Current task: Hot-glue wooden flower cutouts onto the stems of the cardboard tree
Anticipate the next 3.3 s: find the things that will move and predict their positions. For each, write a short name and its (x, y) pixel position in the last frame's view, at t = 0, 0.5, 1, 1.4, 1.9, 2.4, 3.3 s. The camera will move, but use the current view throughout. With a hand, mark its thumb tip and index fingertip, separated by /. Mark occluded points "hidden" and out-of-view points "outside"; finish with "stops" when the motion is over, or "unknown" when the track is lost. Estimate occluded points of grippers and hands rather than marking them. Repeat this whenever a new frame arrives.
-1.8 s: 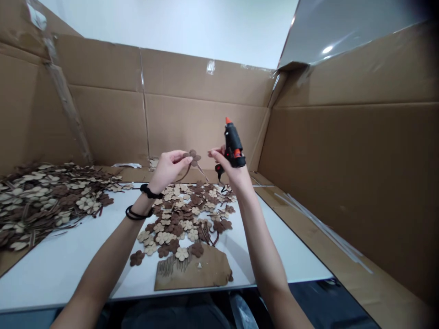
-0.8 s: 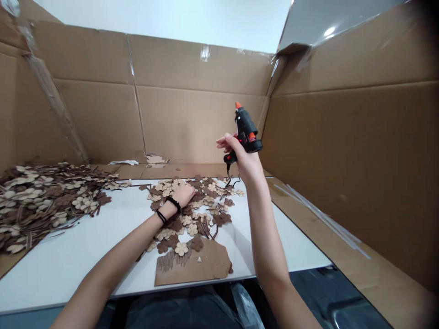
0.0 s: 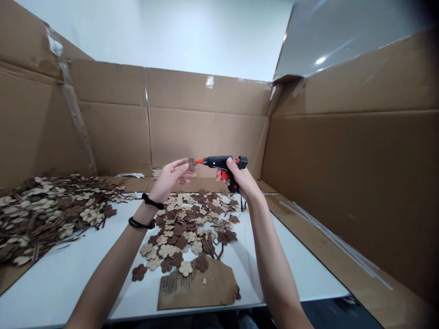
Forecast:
black and orange hot glue gun: (226, 166) (224, 167) (223, 166) (233, 160) (224, 165) (229, 159) (226, 160)
brown flower cutout: (191, 164) (193, 166) (194, 167) (194, 166) (204, 178) (207, 172) (203, 169)
left hand: (191, 165)/(191, 160) (194, 166)/(197, 167) (194, 165)/(197, 167) (191, 165)/(192, 169) (201, 172)/(204, 181) (203, 211)/(203, 215) (202, 173)/(197, 176)
right hand: (226, 158)/(219, 174) (223, 156)/(220, 176) (222, 156)/(223, 175) (228, 155)/(227, 170) (211, 175)/(217, 170) (215, 170)/(220, 165) (211, 167)/(215, 167)

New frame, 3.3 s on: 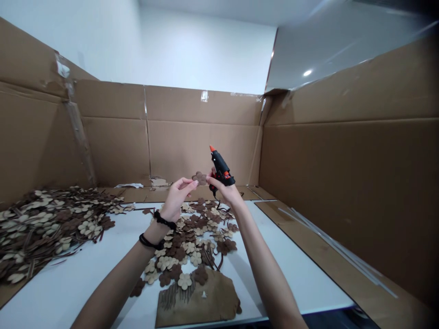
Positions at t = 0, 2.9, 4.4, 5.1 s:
black and orange hot glue gun: (221, 169) (253, 160) (223, 176) (223, 176)
right hand: (207, 177)/(211, 176) (235, 165)/(239, 165) (228, 164)/(221, 187) (226, 165)/(224, 187)

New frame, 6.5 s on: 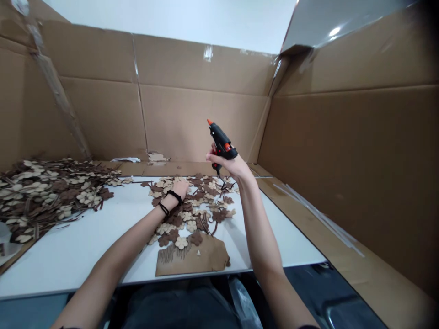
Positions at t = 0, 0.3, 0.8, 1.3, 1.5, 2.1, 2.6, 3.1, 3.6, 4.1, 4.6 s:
black and orange hot glue gun: (222, 143) (236, 137) (278, 127) (285, 127) (279, 126) (235, 138) (230, 140) (231, 139) (226, 139) (237, 144) (231, 149)
brown flower cutout: hidden hidden hidden hidden hidden (211, 151) (208, 152) (207, 150) (202, 146) (198, 146) (198, 146)
brown flower cutout: hidden hidden (232, 222) (228, 202) (227, 185) (199, 148) (198, 145) (205, 150) (200, 144) (196, 145) (196, 144)
left hand: (196, 191)/(193, 184) (194, 192)/(191, 189) (232, 224)/(235, 228) (230, 200)/(228, 205) (224, 182)/(223, 186) (202, 146)/(204, 146) (197, 143)/(201, 147) (203, 148)/(200, 150) (192, 145)/(197, 142) stops
right hand: (206, 158)/(213, 152) (218, 152)/(227, 148) (251, 140)/(257, 140) (257, 139)/(263, 138) (253, 138)/(258, 138) (221, 145)/(219, 148) (216, 148)/(217, 151) (216, 146)/(216, 150) (213, 145)/(212, 147) (238, 136)/(230, 157) (230, 142)/(232, 163)

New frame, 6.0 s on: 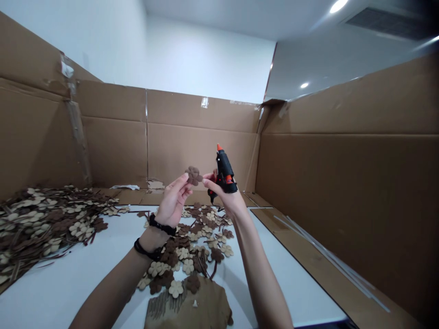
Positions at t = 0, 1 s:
left hand: (189, 176)/(190, 175) (197, 180)/(194, 184)

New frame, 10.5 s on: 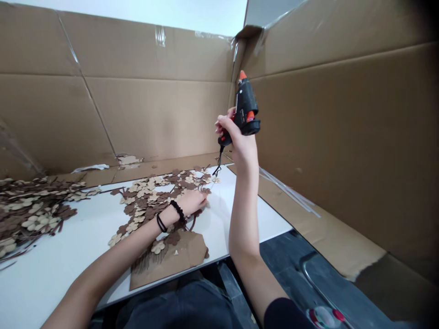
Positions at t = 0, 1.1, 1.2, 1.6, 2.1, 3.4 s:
black and orange hot glue gun: (244, 107) (209, 133) (202, 139) (192, 141) (193, 142) (186, 127)
brown flower cutout: (205, 194) (158, 147) (151, 146) (146, 146) (150, 147) (160, 151)
left hand: (206, 198)/(203, 203) (153, 145)/(160, 147) (145, 143)/(153, 146) (136, 143)/(149, 143) (142, 146)/(153, 145) (152, 146)/(160, 155)
right hand: (218, 116)/(226, 120) (209, 128)/(203, 141) (203, 133)/(196, 149) (190, 133)/(189, 154) (188, 133)/(197, 154) (168, 145)/(177, 137)

